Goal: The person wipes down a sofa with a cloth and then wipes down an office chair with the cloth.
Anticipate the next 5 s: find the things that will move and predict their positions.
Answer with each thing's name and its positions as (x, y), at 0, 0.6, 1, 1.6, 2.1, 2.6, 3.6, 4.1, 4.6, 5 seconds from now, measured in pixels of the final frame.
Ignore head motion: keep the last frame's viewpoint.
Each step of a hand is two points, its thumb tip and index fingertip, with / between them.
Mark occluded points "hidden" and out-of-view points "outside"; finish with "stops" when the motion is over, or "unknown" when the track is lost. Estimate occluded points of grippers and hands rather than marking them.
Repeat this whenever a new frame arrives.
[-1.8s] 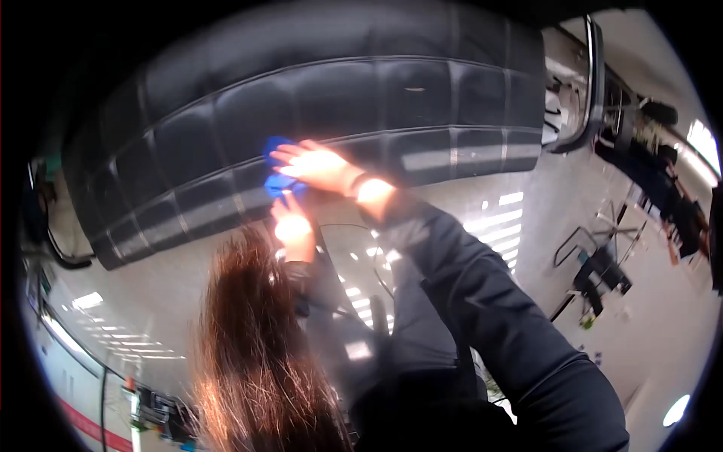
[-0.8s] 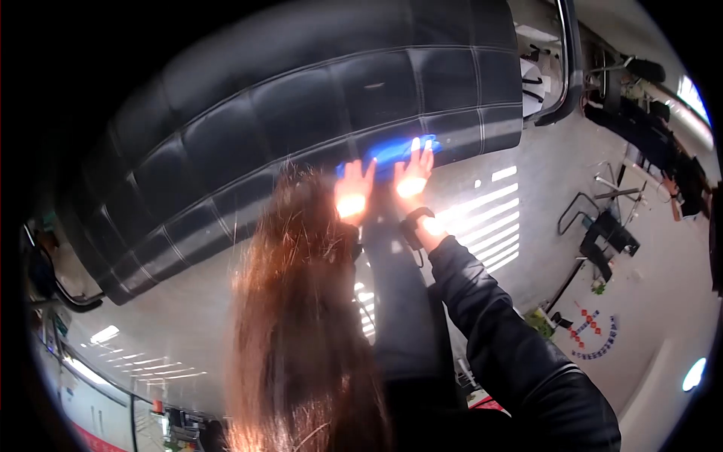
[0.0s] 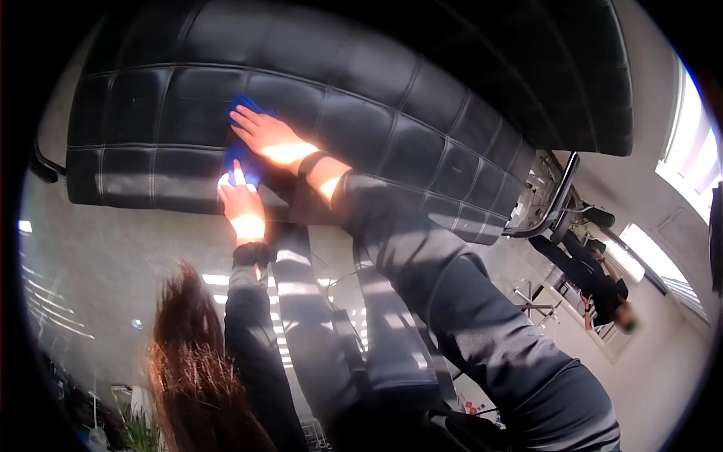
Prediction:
blue cleaning cloth: (241, 149) (440, 121) (513, 183) (485, 225) (385, 222) (406, 232) (509, 226) (497, 183) (509, 191) (532, 163)
left hand: (247, 183)/(236, 156) (428, 139)/(433, 118) (504, 193)/(511, 182) (477, 230)/(485, 223) (359, 236)/(376, 219) (381, 245)/(394, 225) (500, 229)/(508, 219) (481, 196)/(494, 182) (495, 199)/(504, 189) (526, 166)/(533, 159)
right hand: (250, 137)/(235, 121) (453, 118)/(451, 106) (518, 187)/(525, 176) (483, 232)/(494, 225) (402, 222)/(405, 203) (427, 226)/(421, 219) (512, 228)/(514, 222) (499, 190)/(503, 184) (516, 195)/(518, 189) (534, 172)/(535, 168)

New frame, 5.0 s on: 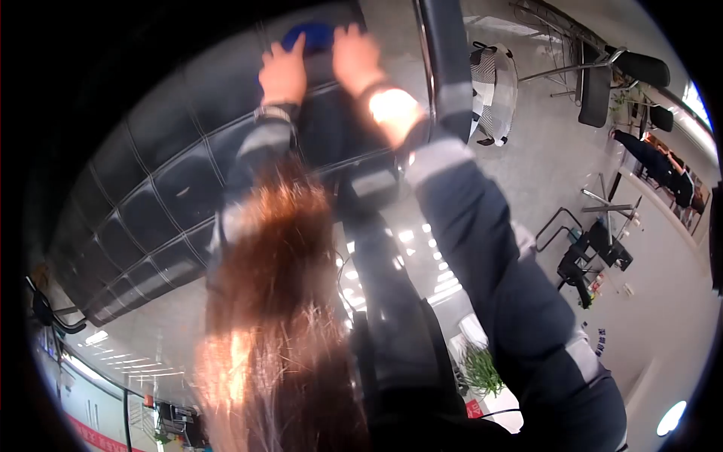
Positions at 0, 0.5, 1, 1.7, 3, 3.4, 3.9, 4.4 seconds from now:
blue cleaning cloth: (311, 36) (342, 163) (308, 30) (223, 149) outside (461, 154) (488, 4) (462, 157)
left hand: (289, 59)/(303, 30) (308, 174)/(314, 155) (273, 38)/(304, 11) (216, 174)/(214, 140) (459, 1)/outside (436, 167)/(439, 139) (454, 18)/outside (436, 179)/(444, 152)
right hand: (341, 44)/(341, 34) (363, 166)/(364, 152) (326, 34)/(327, 24) (242, 146)/(240, 140) outside (486, 180)/(481, 154) (516, 9)/outside (475, 185)/(476, 157)

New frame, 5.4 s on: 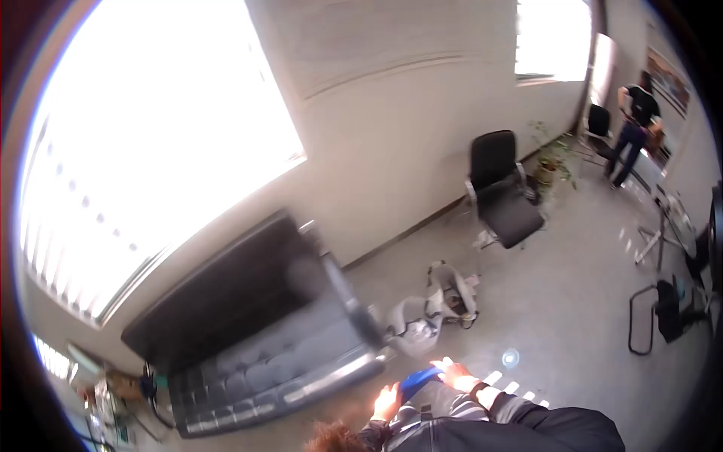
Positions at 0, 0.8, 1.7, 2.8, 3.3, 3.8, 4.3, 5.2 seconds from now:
blue cleaning cloth: (419, 380) (572, 310) (554, 197) (525, 161) (511, 139) (518, 162) (494, 118) (489, 133)
left hand: (401, 392)/(399, 383) (557, 304)/(562, 297) (543, 200)/(541, 197) (517, 167)/(514, 164) (501, 144)/(499, 140) (506, 161)/(502, 158) (487, 127)/(484, 125) (489, 138)/(486, 140)
right hand: (438, 375)/(433, 360) (582, 314)/(586, 307) (561, 194)/(559, 190) (532, 157)/(529, 153) (520, 137)/(517, 132) (527, 157)/(525, 153) (499, 112)/(498, 106) (486, 123)/(486, 123)

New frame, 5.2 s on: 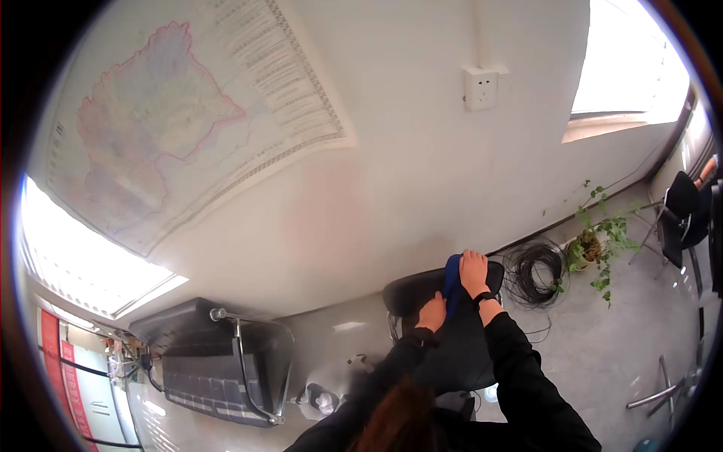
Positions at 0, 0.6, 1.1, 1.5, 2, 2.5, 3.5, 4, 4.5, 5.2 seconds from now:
blue cleaning cloth: (453, 282) (446, 280) (443, 280) (441, 279) (386, 293) (398, 272) (394, 291) (367, 294) (455, 270) (452, 277)
left hand: (445, 296)/(439, 296) (430, 290)/(426, 289) (426, 289)/(420, 290) (426, 289)/(418, 292) (370, 303)/(366, 307) (388, 260)/(385, 265) (372, 303)/(368, 302) (351, 295)/(348, 295) (436, 271)/(434, 254) (434, 272)/(435, 264)
right hand: (462, 255)/(465, 252) (460, 252)/(465, 252) (460, 251)/(464, 252) (460, 254)/(463, 253) (394, 268)/(397, 264) (406, 284)/(409, 267) (408, 288)/(412, 267) (386, 294)/(383, 279) (474, 273)/(479, 254) (472, 276)/(479, 255)

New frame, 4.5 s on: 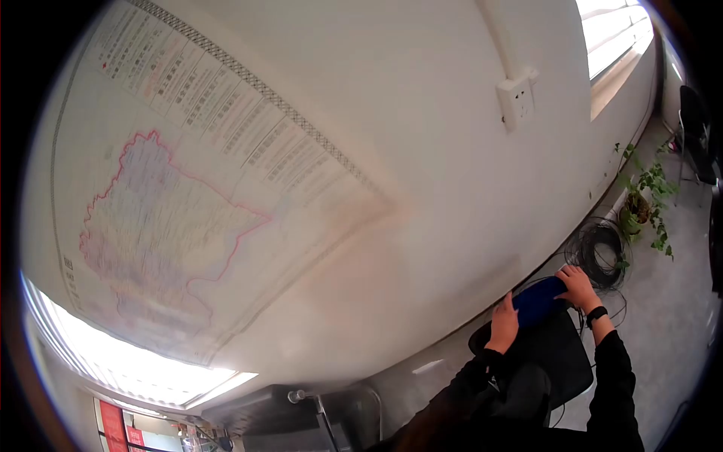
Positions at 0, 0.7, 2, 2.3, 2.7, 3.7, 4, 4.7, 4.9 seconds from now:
blue cleaning cloth: (537, 299) (535, 307) (527, 309) (534, 304) (522, 313) (509, 318) (558, 304) (466, 348) (434, 364)
left hand: (518, 307)/(511, 290) (517, 309)/(515, 301) (507, 313)/(507, 303) (519, 304)/(517, 296) (508, 313)/(506, 304) (492, 343)/(491, 328) (544, 317)/(534, 306) (450, 378)/(440, 361) (433, 380)/(415, 369)
right hand: (557, 296)/(557, 275) (554, 298)/(556, 275) (546, 297)/(545, 285) (552, 291)/(550, 280) (535, 305)/(536, 289) (539, 297)/(532, 286) (589, 301)/(596, 283) (479, 336)/(483, 335) (446, 354)/(442, 354)

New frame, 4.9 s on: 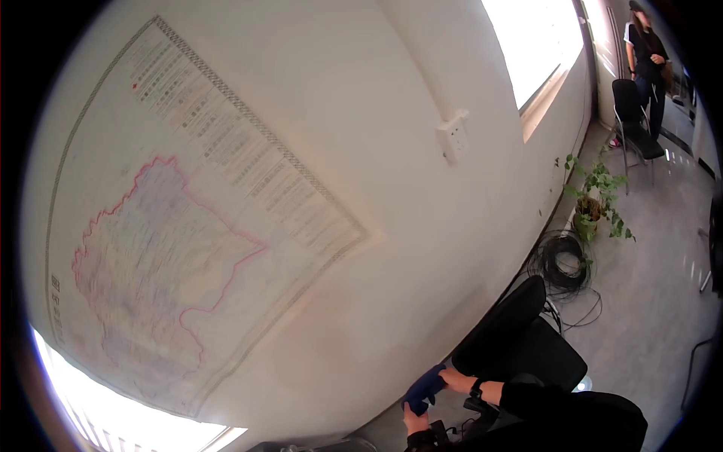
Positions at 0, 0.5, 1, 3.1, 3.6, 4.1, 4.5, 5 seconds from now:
blue cleaning cloth: (425, 388) (492, 361) (505, 324) (429, 397) (501, 361) (493, 344) (450, 351) (485, 322)
left hand: (427, 403)/(408, 396) (480, 364)/(477, 352) (497, 341)/(488, 329) (428, 404)/(421, 402) (484, 372)/(488, 363) (487, 359)/(475, 352) (437, 361)/(431, 353) (479, 340)/(476, 330)
right hand: (435, 375)/(430, 376) (506, 344)/(495, 343) (521, 297)/(528, 298) (431, 387)/(428, 385) (517, 342)/(506, 339) (500, 317)/(503, 315) (469, 331)/(468, 328) (500, 301)/(503, 289)

